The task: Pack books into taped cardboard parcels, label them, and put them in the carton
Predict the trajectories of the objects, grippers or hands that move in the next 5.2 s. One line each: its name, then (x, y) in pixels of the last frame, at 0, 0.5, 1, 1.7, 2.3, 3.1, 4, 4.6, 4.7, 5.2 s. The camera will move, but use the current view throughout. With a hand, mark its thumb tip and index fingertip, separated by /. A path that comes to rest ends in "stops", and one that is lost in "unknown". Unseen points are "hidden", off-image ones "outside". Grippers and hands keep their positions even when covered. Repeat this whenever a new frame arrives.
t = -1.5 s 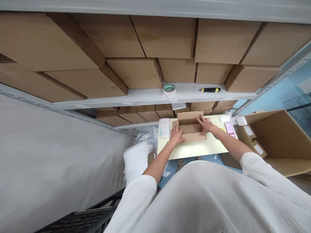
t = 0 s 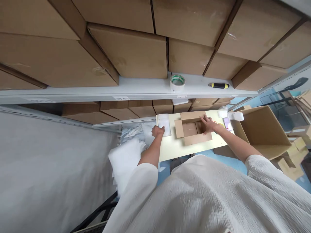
white wrapped book: (164, 125) (165, 124) (162, 120) (197, 121) (197, 129) (197, 129) hidden hidden hidden hidden
left hand: (164, 126)/(159, 126) (166, 127)/(158, 125) (162, 123)/(157, 122) (191, 124)/(190, 121) (186, 123)/(187, 121) (189, 141)/(186, 128) (187, 130)/(185, 121) (191, 133)/(190, 125) stops
right hand: (202, 135)/(199, 117) (203, 136)/(200, 117) (203, 135)/(199, 117) (202, 134)/(203, 115) (205, 129)/(206, 114) (210, 123)/(207, 119) (206, 123)/(203, 120) (215, 127)/(214, 124) (215, 129)/(215, 127) (215, 130)/(215, 128)

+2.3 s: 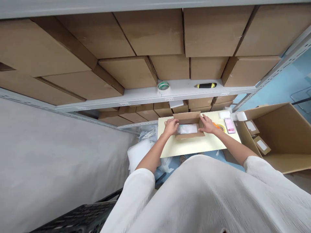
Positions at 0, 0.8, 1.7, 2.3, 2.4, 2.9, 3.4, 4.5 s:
orange and blue tape dispenser: (219, 127) (219, 127) (219, 127) (214, 127) (215, 128) (215, 127) (209, 116) (195, 119)
left hand: (178, 124)/(179, 122) (180, 140)/(178, 128) (179, 130)/(177, 122) (183, 134)/(184, 126) stops
right hand: (198, 129)/(199, 115) (202, 123)/(201, 119) (198, 124)/(197, 121) (212, 128)/(213, 125) (214, 131)/(215, 128) (214, 132)/(215, 130) (212, 119)/(211, 118) (197, 126)/(197, 120)

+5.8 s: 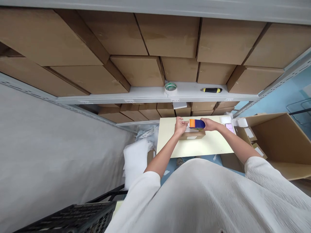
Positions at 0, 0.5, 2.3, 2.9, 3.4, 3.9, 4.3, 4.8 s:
orange and blue tape dispenser: (197, 124) (197, 122) (194, 124) (194, 125) (216, 125) (218, 127) (210, 128) (208, 130)
left hand: (187, 124)/(183, 119) (173, 126)/(167, 123) (177, 131)/(177, 126) (185, 134)/(183, 121) stops
right hand: (202, 130)/(201, 125) (203, 129)/(201, 124) (200, 129)/(199, 123) (203, 129)/(200, 124) (225, 128)/(221, 124) (225, 130)/(221, 126) (217, 131)/(213, 126) (211, 135)/(209, 128)

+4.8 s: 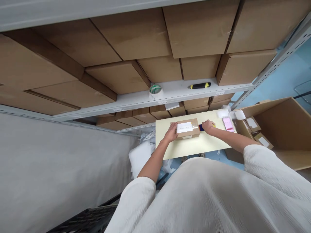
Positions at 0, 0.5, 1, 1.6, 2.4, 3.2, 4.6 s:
orange and blue tape dispenser: (204, 127) (212, 127) (197, 114) (175, 90) stops
left hand: (177, 134)/(177, 122) (178, 134)/(177, 122) (177, 134)/(178, 123) (178, 134)/(178, 124) (179, 135)/(180, 126) (189, 135)/(188, 125) (217, 124)/(215, 119)
right hand: (207, 132)/(205, 124) (212, 126)/(215, 128) (202, 120)/(201, 115) (179, 92)/(177, 87) (185, 130)/(185, 123) (200, 129)/(205, 123) (219, 113)/(218, 112)

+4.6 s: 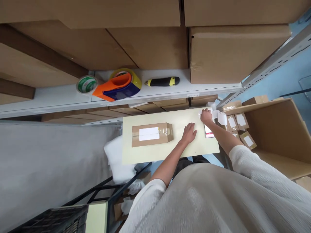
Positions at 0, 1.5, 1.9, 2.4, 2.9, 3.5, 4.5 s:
white label backing strip: (219, 116) (220, 109) (223, 108) (225, 109) stops
left hand: (196, 130)/(195, 123) (204, 116)/(203, 111) (203, 116)/(203, 111) (205, 117)/(207, 113) unknown
right hand: (202, 115)/(203, 112) (209, 113)/(207, 114) (210, 115)/(208, 112) (208, 112)/(206, 110) (208, 111)/(207, 113) (209, 112)/(208, 114) (208, 114)/(207, 115)

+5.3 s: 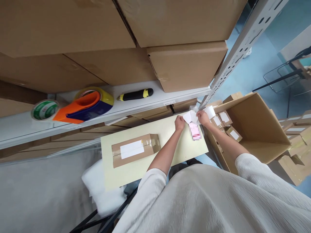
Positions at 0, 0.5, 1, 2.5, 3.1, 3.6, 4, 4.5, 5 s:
white shipping label: (187, 118) (186, 118) (180, 120) (133, 151) stops
white label backing strip: (206, 113) (205, 112) (203, 112) (199, 116) stops
left hand: (181, 117)/(183, 119) (178, 119)/(179, 121) (175, 119)/(175, 120) unknown
right hand: (199, 115)/(196, 116) (197, 112)/(199, 112) (198, 113)/(200, 113) (142, 147)/(143, 145) (144, 147)/(145, 137) (146, 147)/(144, 140) (147, 147)/(144, 139) (146, 147)/(145, 141) (137, 162)/(139, 146)

